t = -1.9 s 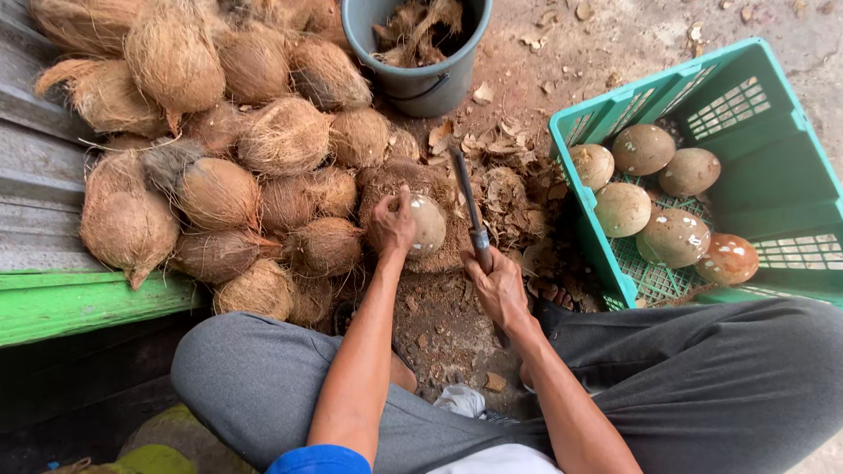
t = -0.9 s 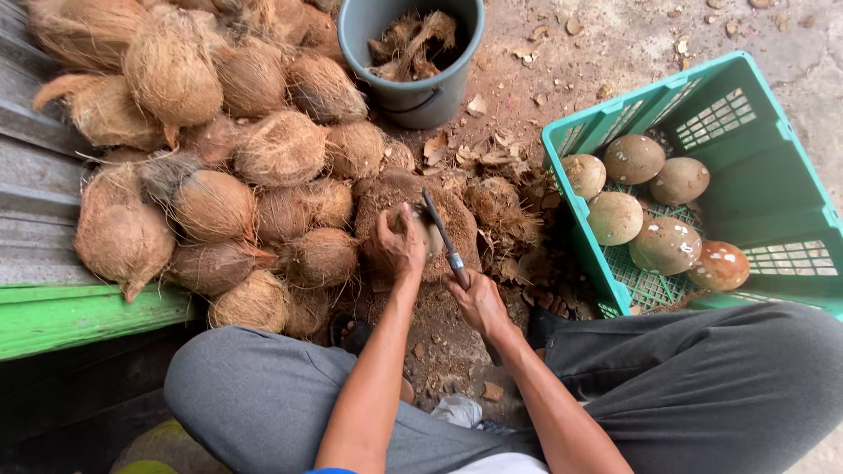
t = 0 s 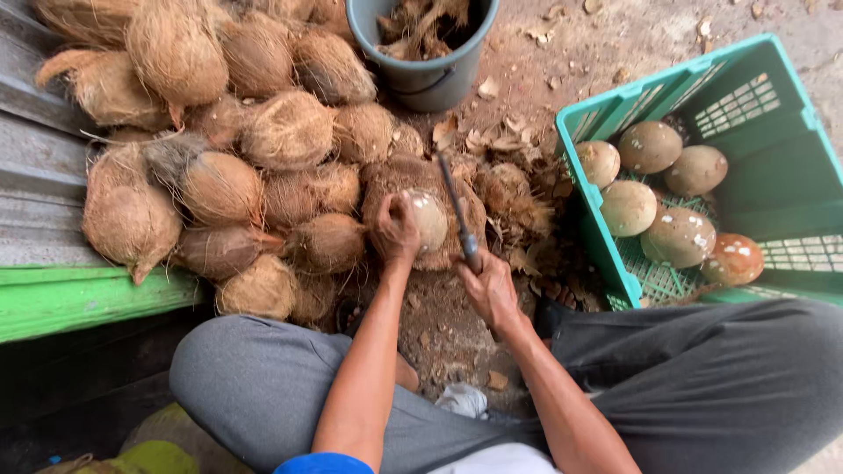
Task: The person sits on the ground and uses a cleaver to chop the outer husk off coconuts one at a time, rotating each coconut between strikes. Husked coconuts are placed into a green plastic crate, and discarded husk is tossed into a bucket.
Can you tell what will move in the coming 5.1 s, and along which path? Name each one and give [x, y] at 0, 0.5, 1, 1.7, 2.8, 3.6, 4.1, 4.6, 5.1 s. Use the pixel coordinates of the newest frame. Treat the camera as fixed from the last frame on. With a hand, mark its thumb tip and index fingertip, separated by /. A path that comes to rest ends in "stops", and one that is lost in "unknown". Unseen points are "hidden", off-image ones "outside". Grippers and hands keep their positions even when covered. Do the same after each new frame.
pale round coconut: [424, 222] [423, 222] [417, 219] [419, 220] [420, 225] [410, 225] [408, 222] [416, 222] [407, 225]
cleaver with dark handle: [469, 244] [457, 251] [458, 242] [478, 227] [460, 242] [466, 240] [482, 226] [466, 243] [490, 225]
left hand: [407, 189]/[404, 201] [409, 189]/[402, 197] [402, 185]/[392, 183] [402, 188]/[399, 190] [408, 190]/[404, 186] [412, 200]/[386, 185] [406, 195]/[384, 194] [418, 189]/[389, 188] [402, 200]/[387, 196]
right hand: [459, 257]/[464, 270] [457, 264]/[461, 276] [447, 262]/[466, 278] [460, 250]/[471, 266] [450, 265]/[465, 279] [454, 261]/[473, 274] [464, 249]/[475, 259] [457, 260]/[462, 274] [485, 242]/[487, 254]

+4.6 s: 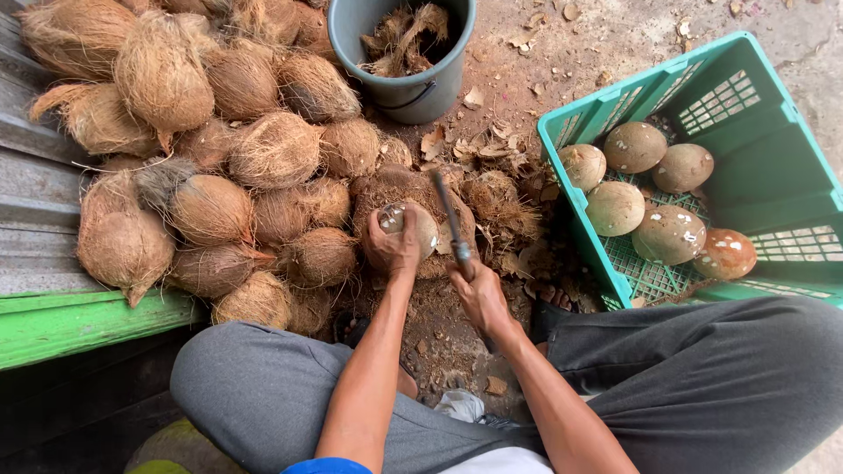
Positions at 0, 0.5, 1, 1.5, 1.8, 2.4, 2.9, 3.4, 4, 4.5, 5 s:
cleaver with dark handle: [461, 250] [484, 231] [465, 247] [457, 249] [459, 248] [467, 239] [462, 247] [465, 250] [464, 253] [460, 252] [450, 252]
left hand: [410, 199]/[383, 199] [396, 211]/[381, 207] [404, 192]/[402, 206] [404, 197]/[399, 208] [396, 200]/[396, 214] [402, 197]/[397, 205] [400, 200]/[399, 212] [399, 205]/[399, 212] [400, 205]/[402, 211] [404, 203]/[400, 206] [400, 202]/[394, 203]
right hand: [453, 268]/[459, 282] [480, 248]/[483, 261] [457, 263]/[473, 281] [447, 269]/[460, 282] [449, 271]/[467, 287] [451, 260]/[467, 278] [448, 264]/[457, 276] [453, 269]/[464, 283] [452, 272]/[463, 288] stops

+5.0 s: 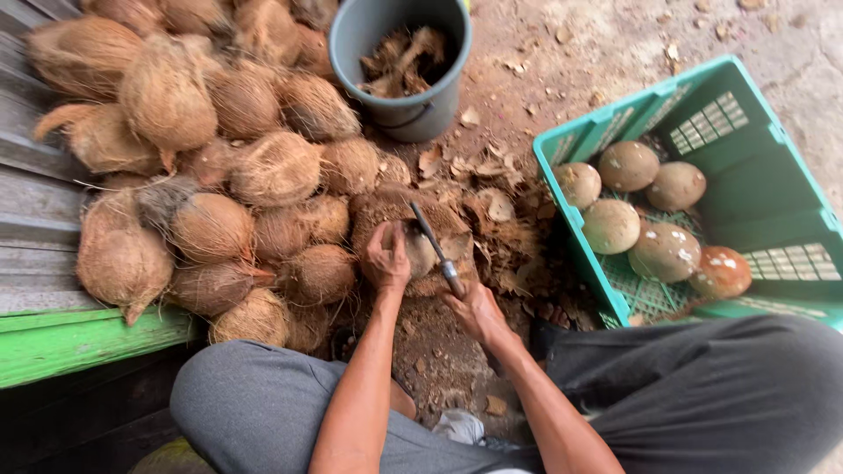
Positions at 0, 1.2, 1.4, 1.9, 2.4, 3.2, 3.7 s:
pale round coconut: [414, 249] [409, 242] [401, 250] [411, 245] [408, 245] [399, 245] [397, 243]
cleaver with dark handle: [448, 269] [462, 262] [495, 244] [453, 268] [460, 266] [451, 270] [464, 275]
left hand: [398, 218]/[393, 220] [428, 237]/[382, 204] [408, 224]/[378, 209] [408, 214]/[381, 210] [404, 209]/[381, 205] [414, 223]/[384, 215] [410, 223]/[390, 212]
right hand: [445, 291]/[458, 301] [451, 283]/[463, 296] [472, 263]/[479, 277] [445, 291]/[454, 303] [451, 288]/[461, 296] [440, 294]/[450, 302] [446, 301]/[465, 305]

